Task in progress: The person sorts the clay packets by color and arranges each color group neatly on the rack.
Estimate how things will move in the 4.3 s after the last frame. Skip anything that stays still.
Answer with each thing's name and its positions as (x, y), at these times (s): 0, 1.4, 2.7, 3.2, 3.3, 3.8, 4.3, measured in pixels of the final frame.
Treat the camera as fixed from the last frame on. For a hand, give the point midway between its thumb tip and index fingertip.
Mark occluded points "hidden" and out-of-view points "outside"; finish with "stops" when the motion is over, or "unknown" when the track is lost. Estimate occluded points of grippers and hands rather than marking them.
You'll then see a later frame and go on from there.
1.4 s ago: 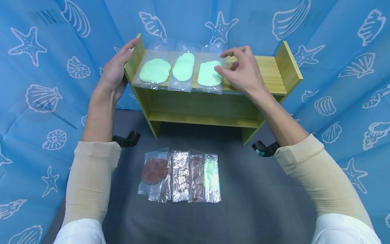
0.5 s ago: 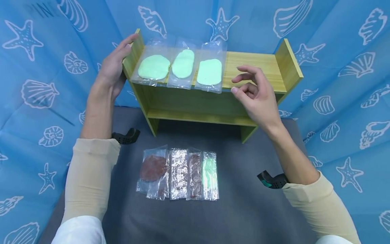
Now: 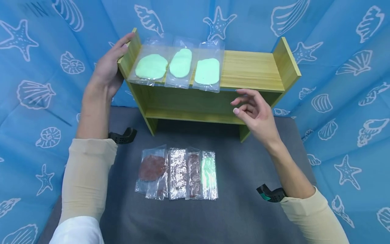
right hand: (239, 102) (225, 154) (219, 167) (214, 170) (212, 170) (212, 170) (215, 169)

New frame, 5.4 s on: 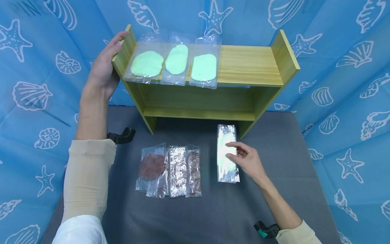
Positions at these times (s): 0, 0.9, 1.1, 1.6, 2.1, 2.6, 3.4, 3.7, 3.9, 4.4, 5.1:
bagged oblong green clay: (227, 153) (247, 130) (251, 122) (249, 90) (245, 68) (238, 61) (236, 64) stops
left hand: (129, 38) (129, 38) (129, 37) (129, 37) (128, 37) (129, 37) (129, 37) (128, 36) (125, 36) (127, 61) (131, 98)
right hand: (231, 151) (253, 127) (259, 115) (258, 86) (252, 62) (244, 55) (243, 55) (252, 48) (259, 45) (285, 38) (298, 46)

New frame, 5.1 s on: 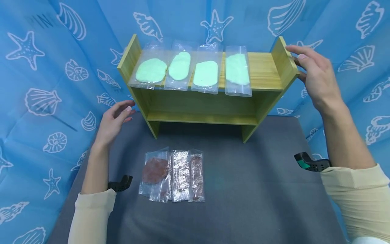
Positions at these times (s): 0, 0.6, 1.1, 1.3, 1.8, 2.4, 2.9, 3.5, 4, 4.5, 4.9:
left hand: (136, 103) (138, 130) (139, 145) (139, 151) (142, 161) (151, 169) (156, 170) (157, 170) (157, 170) (156, 168) (157, 167)
right hand: (297, 52) (291, 58) stops

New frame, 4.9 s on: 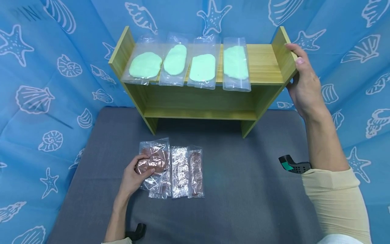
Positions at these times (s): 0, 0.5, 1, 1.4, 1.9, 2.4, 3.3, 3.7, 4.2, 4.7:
bagged round brown clay: (152, 162) (154, 157) (155, 149) (161, 138) (166, 123) (166, 116) (167, 110) (166, 108) (166, 107) (164, 104)
left hand: (155, 164) (156, 160) (156, 152) (163, 143) (168, 127) (169, 117) (168, 114) (167, 111) (168, 117) (165, 114)

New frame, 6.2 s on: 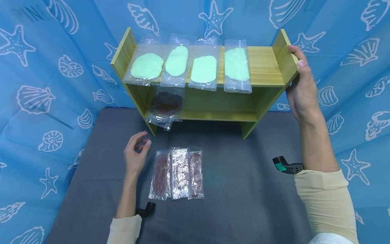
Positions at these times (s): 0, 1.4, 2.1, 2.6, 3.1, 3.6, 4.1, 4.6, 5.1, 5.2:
bagged oblong brown clay: (161, 174) (161, 174) (162, 174) (162, 174) (162, 174) (162, 173) (161, 170) (163, 167) (173, 164) (176, 164)
left hand: (152, 137) (159, 169) (166, 169) (168, 168) (167, 170) (165, 172) (164, 170) (166, 168) (174, 168) (177, 168)

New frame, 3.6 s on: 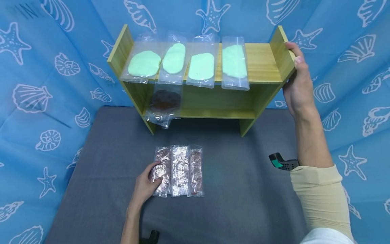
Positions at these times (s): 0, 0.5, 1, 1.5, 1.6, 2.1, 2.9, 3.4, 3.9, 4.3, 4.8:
bagged oblong brown clay: (161, 171) (160, 168) (161, 164) (172, 162) (174, 161) (183, 156) (196, 138) (198, 127) (199, 112) (198, 109) (191, 107)
left hand: (164, 170) (162, 168) (165, 166) (173, 166) (176, 166) (186, 162) (199, 149) (201, 138) (203, 118) (204, 115) (196, 111)

